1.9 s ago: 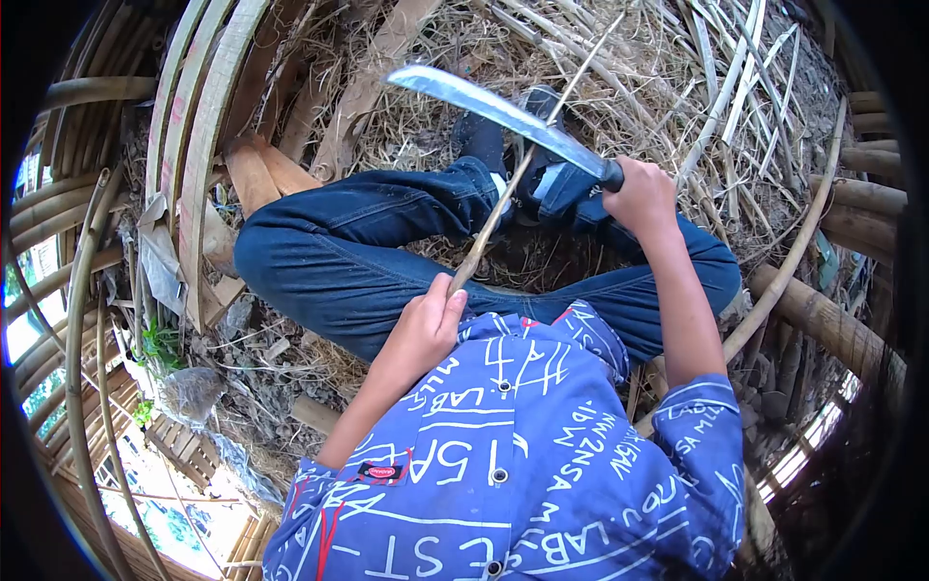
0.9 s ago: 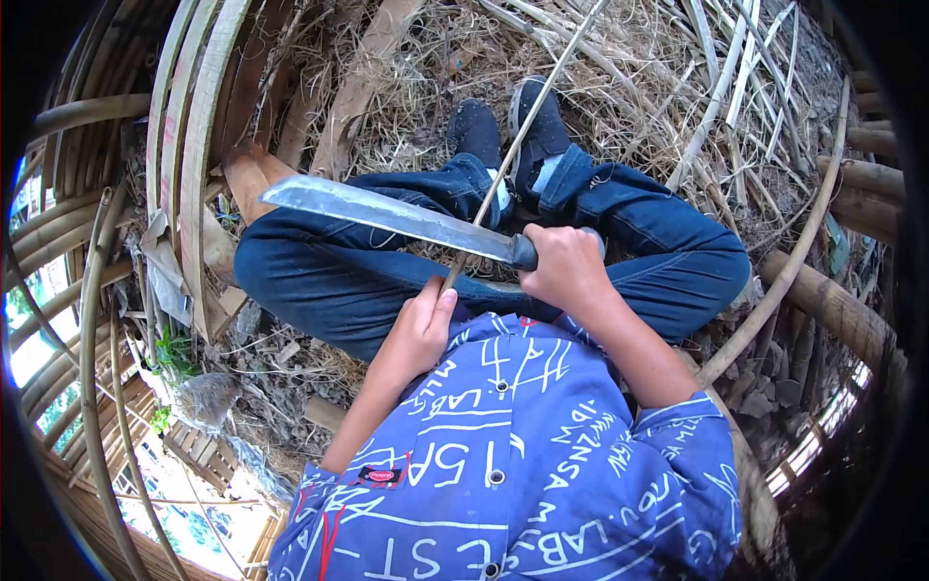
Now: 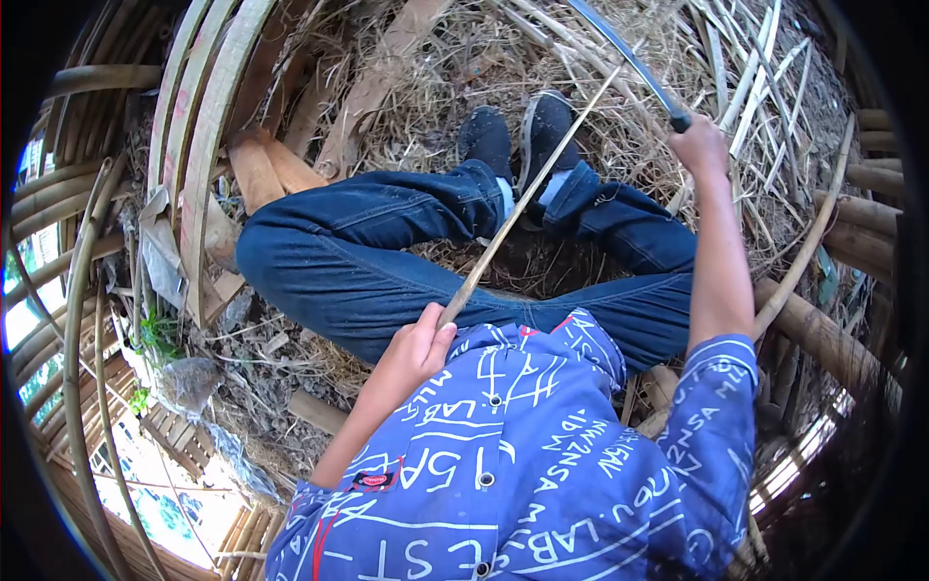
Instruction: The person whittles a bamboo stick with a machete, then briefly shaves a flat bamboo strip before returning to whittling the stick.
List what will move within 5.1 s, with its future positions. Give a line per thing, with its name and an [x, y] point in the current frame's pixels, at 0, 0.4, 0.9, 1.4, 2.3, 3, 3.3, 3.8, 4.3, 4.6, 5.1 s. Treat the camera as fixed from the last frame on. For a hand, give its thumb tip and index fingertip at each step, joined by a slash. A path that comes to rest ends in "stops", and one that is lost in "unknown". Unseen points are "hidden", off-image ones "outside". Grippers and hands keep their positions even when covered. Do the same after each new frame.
machete: [634, 61] [562, 97] [441, 242] [616, 76] [550, 120] [458, 214] [500, 161] [483, 150] [484, 165] [492, 142] [540, 127]
flat bamboo stick: [537, 182] [531, 172] [535, 164] [538, 184] [521, 137] [537, 144] [538, 157] [525, 153] [517, 154] [511, 148] [522, 155]
left hand: [450, 312]/[441, 319] [454, 300]/[447, 305] [463, 295]/[458, 301] [455, 319]/[446, 327] [435, 280]/[435, 292] [475, 326]/[455, 310] [468, 340]/[453, 323] [466, 334]/[451, 317] [463, 334]/[450, 316] stops
right hand: [672, 125]/[681, 122] [610, 185]/[614, 179] [537, 275]/[545, 261] [654, 150]/[657, 143] [583, 239]/[590, 239] [540, 256]/[552, 246] [579, 211]/[592, 202] [569, 212]/[582, 205] [577, 207]/[591, 197] [582, 197]/[595, 188] [608, 179]/[616, 170]

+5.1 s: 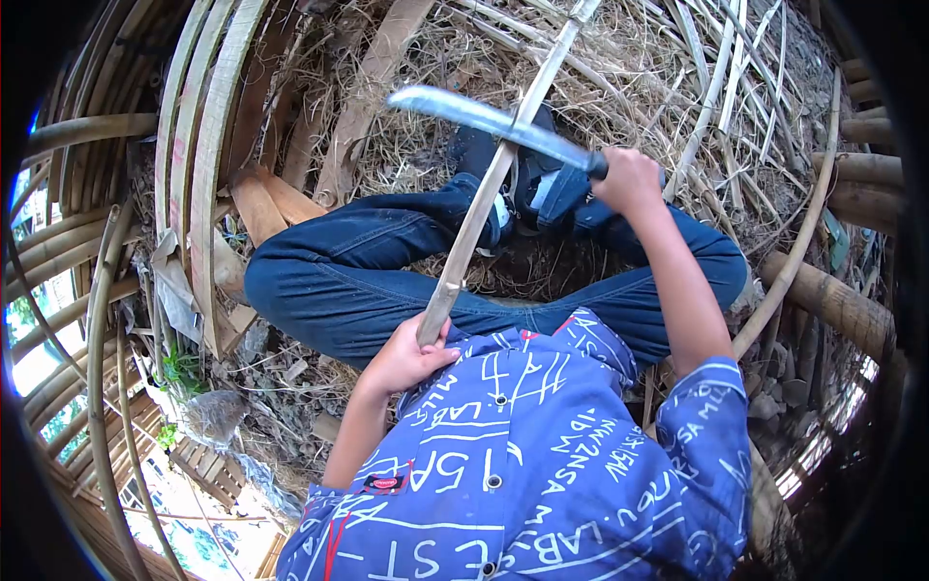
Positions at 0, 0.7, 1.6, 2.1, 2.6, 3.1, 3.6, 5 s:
machete: [520, 132] [507, 113] [477, 191] [527, 114] [551, 92] [469, 182] [557, 82] [600, 77]
flat bamboo stick: [501, 163] [498, 156] [496, 162] [501, 162] [516, 171] [507, 159] [517, 162] [528, 172]
left hand: [462, 350]/[445, 332] [457, 354]/[442, 333] [453, 352]/[437, 335] [454, 356]/[439, 337] [453, 367]/[442, 349] [452, 361]/[441, 341] [441, 374]/[431, 353] [440, 377]/[429, 358]
right hand: [593, 174]/[601, 164] [590, 166]/[599, 154] [581, 204]/[589, 191] [607, 162]/[613, 149] [625, 143]/[628, 130] [573, 199]/[580, 186] [636, 134]/[640, 126] [665, 125]/[667, 117]

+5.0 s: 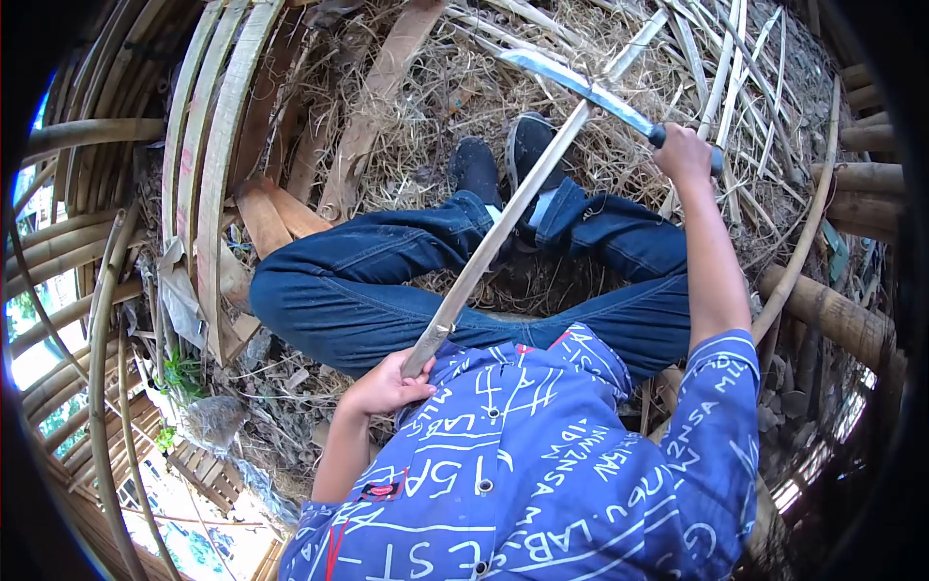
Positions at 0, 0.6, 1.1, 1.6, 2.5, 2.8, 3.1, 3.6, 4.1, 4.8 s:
machete: [598, 96] [597, 96] [550, 134] [606, 85] [545, 113] [515, 145] [517, 123] [547, 173] [445, 221] [535, 126]
flat bamboo stick: [525, 192] [521, 191] [520, 184] [524, 186] [511, 185] [479, 187] [460, 155] [510, 128] [509, 131] [511, 144]
left hand: [438, 389]/[428, 370] [431, 394]/[424, 371] [433, 389]/[425, 367] [429, 394]/[420, 371] [423, 372]/[407, 360] [381, 386]/[373, 378] [397, 351]/[382, 333] [458, 292]/[437, 283] [461, 289]/[449, 280] [452, 297]/[443, 292]
right hand: [662, 143]/[664, 135] [661, 144]/[663, 137] [632, 177]/[632, 167] [661, 132]/[670, 128] [599, 189]/[603, 185] [559, 257]/[572, 259] [558, 262]/[577, 266] [530, 270]/[539, 282] [530, 270]/[540, 255] [597, 199]/[607, 191]

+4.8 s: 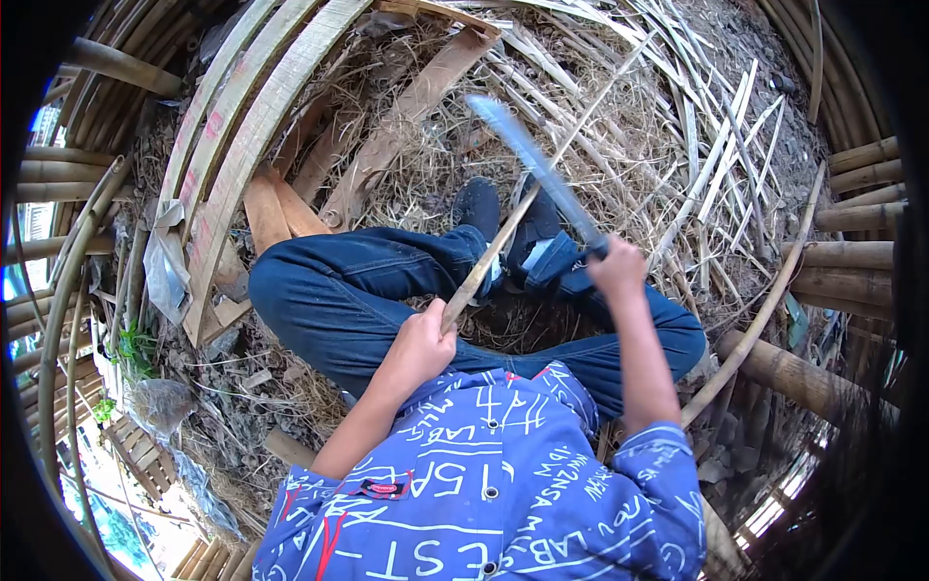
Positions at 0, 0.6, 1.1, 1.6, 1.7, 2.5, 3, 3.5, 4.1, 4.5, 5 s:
machete: [549, 180] [487, 209] [532, 156] [571, 128] [564, 132] [606, 129] [497, 188] [439, 270] [569, 149] [439, 266] [591, 134]
flat bamboo stick: [531, 192] [532, 178] [523, 187] [527, 193] [524, 192] [523, 205] [517, 204] [544, 181] [538, 185] [536, 187] [540, 211]
left hand: [453, 320]/[444, 314] [460, 317]/[450, 317] [449, 323]/[441, 326] [448, 345]/[437, 347] [446, 346]/[435, 348] [416, 362]/[405, 368] [429, 346]/[418, 353] [448, 320]/[435, 313] [446, 330]/[432, 332] [451, 322]/[442, 328] [447, 357]/[435, 359]
right hand: [591, 253]/[600, 248] [561, 257]/[570, 247] [597, 209]/[606, 201] [623, 187]/[629, 182] [612, 194]/[618, 189] [648, 178]/[652, 175] [546, 267]/[548, 260] [519, 303]/[529, 297] [617, 218]/[624, 216] [523, 297]/[533, 288] [633, 203]/[638, 197]

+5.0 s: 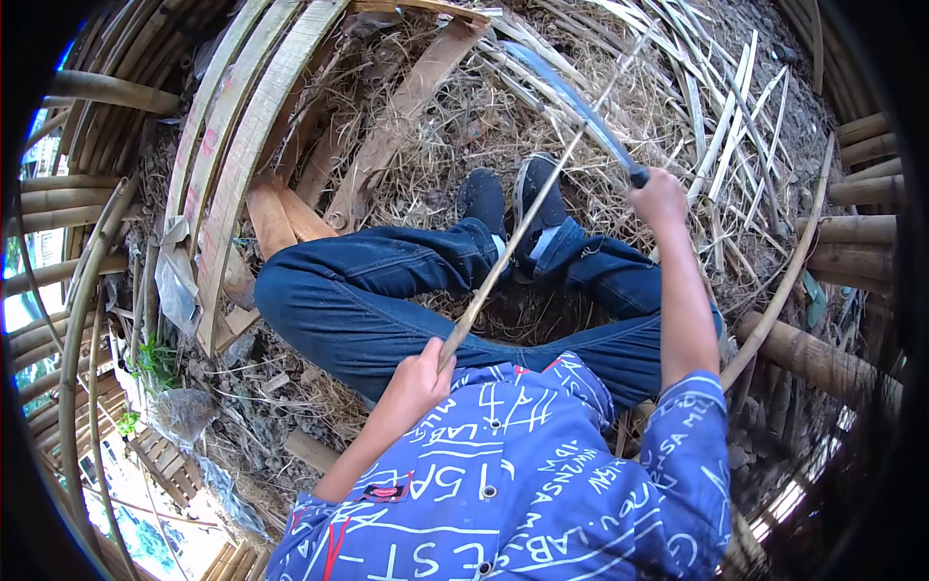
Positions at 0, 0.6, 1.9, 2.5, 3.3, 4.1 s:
machete: [589, 116] [600, 102] [539, 137] [435, 269] [478, 215] [547, 145]
flat bamboo stick: [540, 199] [523, 199] [514, 184] [528, 171] [519, 184] [514, 193]
left hand: [453, 353]/[441, 356] [413, 367]/[404, 373] [433, 336]/[429, 349] [450, 321]/[446, 338] [440, 334]/[440, 351] [421, 361]/[419, 370]
right hand: [638, 185]/[643, 178] [636, 175]/[643, 173] [592, 213]/[598, 206] [525, 294]/[531, 279] [552, 254]/[561, 240] [602, 216]/[605, 209]

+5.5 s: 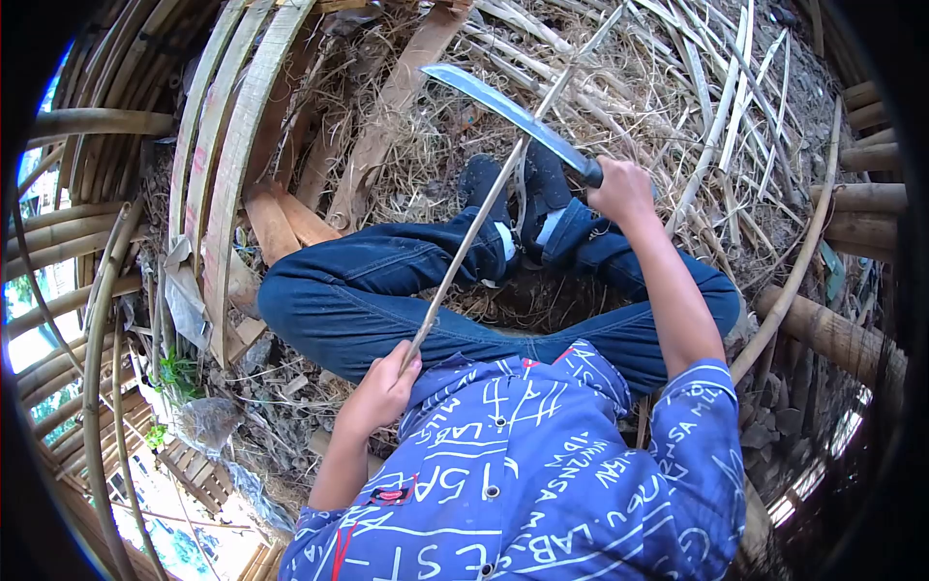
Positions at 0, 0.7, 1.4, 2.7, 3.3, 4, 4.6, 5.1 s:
machete: [528, 125] [485, 168] [600, 92] [611, 150] [653, 216] [637, 189] [641, 191] [792, 226]
flat bamboo stick: [504, 177] [508, 187] [513, 192] [678, 164] [651, 196] [641, 179] [666, 193] [754, 219]
left hand: [417, 355]/[415, 358] [415, 361]/[413, 362] [406, 374]/[407, 378] [584, 311]/[569, 287] [569, 305]/[578, 269] [528, 313]/[521, 286] [538, 322]/[544, 305] [655, 357]/[663, 299]
right hand: [596, 180]/[602, 170] [574, 206]/[578, 191] [657, 137]/[662, 130] [595, 281]/[605, 282] [590, 275]/[601, 275] [587, 275]/[597, 283] [573, 268]/[586, 277] [723, 262]/[733, 269]

